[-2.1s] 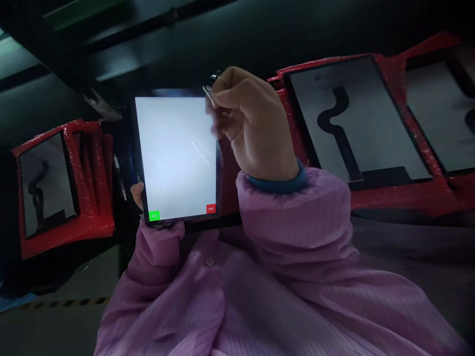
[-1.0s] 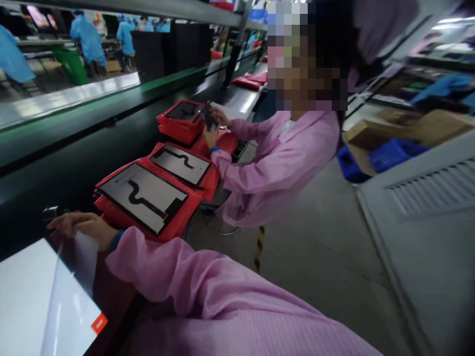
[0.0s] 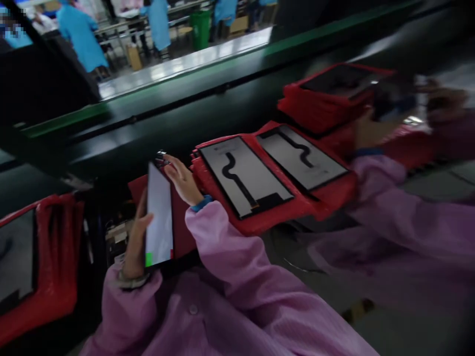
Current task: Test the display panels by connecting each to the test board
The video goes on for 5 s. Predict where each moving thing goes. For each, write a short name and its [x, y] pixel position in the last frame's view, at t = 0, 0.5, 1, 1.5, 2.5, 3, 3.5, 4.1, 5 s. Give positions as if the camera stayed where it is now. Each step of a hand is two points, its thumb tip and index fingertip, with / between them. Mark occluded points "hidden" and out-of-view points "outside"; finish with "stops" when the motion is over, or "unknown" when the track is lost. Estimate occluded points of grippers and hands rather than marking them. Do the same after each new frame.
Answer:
display panel with black flex cable: [160, 215] [177, 223] [178, 222] [173, 221] [163, 218] stops
left hand: [160, 213]/[159, 195] [145, 245]/[154, 239] [145, 258]/[147, 242] [156, 264]/[152, 246] [137, 214]/[141, 207] [130, 212]/[136, 206] [138, 214]/[141, 203] [128, 216]/[131, 215] [137, 225]/[140, 231]
right hand: [165, 165]/[160, 158] [171, 174]/[169, 161] [172, 174]/[170, 163] unknown

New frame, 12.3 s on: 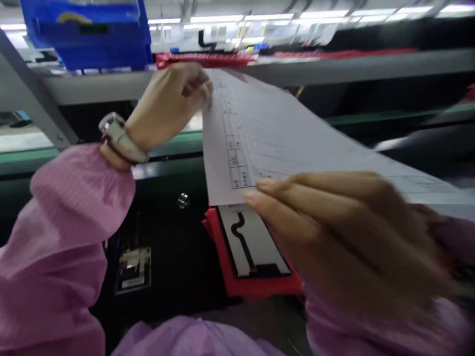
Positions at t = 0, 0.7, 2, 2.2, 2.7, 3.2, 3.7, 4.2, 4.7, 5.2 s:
printed paper record form: [289, 143] [181, 251] [186, 246] [184, 245] [178, 246] [180, 246] stops
white pen: hidden hidden hidden [117, 241] [176, 291] [199, 254] [199, 246] [198, 232] [202, 228] [202, 230]
left hand: [205, 86]/[203, 92] [149, 258]/[153, 240] [115, 247]/[112, 237] [122, 236]/[118, 223] [181, 289]/[181, 269] [183, 285]/[187, 280] [184, 289]/[190, 280] stops

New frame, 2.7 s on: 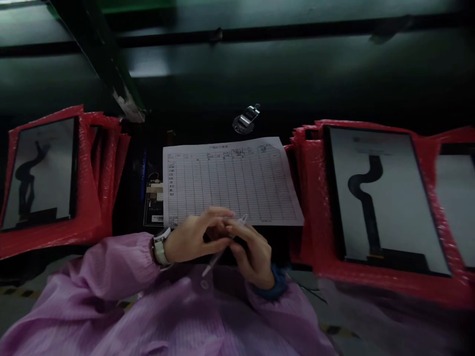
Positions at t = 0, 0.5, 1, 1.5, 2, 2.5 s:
white pen: [225, 245] [266, 202] [283, 195] [260, 168] [267, 163] [271, 166]
left hand: [231, 243]/[236, 220] [228, 233]/[234, 228] [225, 234]/[233, 225] stops
right hand: [232, 244]/[224, 228] [257, 204]/[250, 200] [286, 200]/[295, 181] [237, 142]/[231, 141] [230, 155]/[239, 167] [230, 153]/[239, 165]

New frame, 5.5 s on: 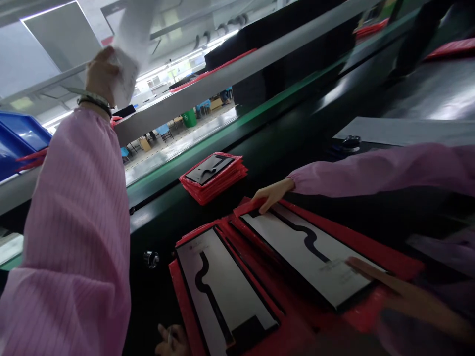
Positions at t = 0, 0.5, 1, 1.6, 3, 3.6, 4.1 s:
white pen: hidden hidden [179, 336] outside outside stops
display panel on red sleeve: [223, 289] [223, 289] [223, 289] [223, 289] [211, 297] outside outside

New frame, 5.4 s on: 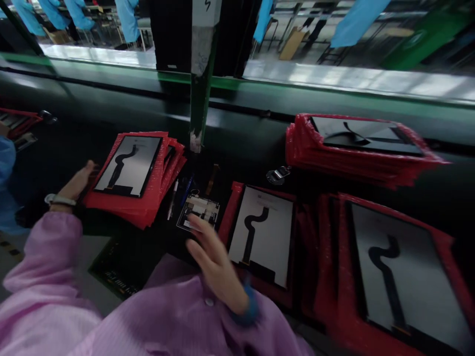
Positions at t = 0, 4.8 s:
stack of panels in red sleeves: [134, 173] [157, 87]
left hand: [97, 158]/[103, 173] [168, 138]/[171, 130]
right hand: [188, 242]/[188, 218] [287, 285]/[293, 272]

